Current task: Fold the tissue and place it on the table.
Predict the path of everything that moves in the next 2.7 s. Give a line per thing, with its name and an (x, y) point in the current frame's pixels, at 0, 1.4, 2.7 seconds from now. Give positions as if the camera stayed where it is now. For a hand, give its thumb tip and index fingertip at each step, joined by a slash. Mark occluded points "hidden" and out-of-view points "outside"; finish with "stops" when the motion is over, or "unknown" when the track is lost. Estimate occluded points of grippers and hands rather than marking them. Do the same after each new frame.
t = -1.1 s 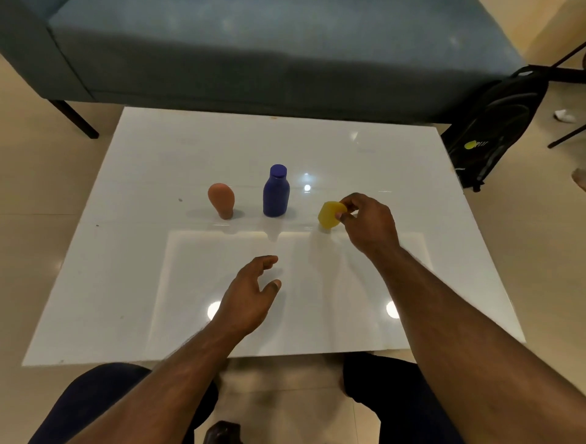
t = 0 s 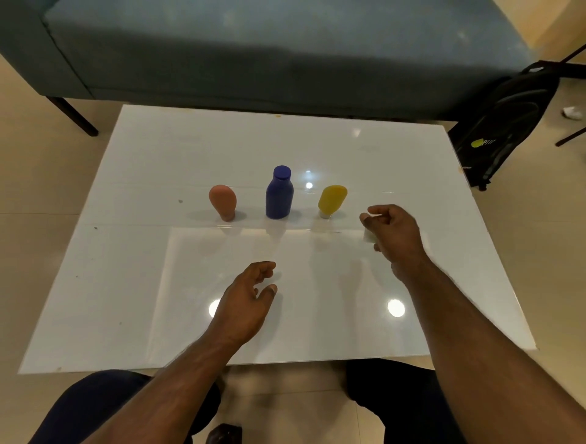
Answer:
white tissue: (370, 235) (220, 326) (218, 333)
left hand: (272, 285)/(272, 264) (209, 317)/(202, 311) (197, 343)/(186, 299)
right hand: (365, 212)/(369, 210) (237, 315)/(232, 312) (254, 357)/(254, 313)

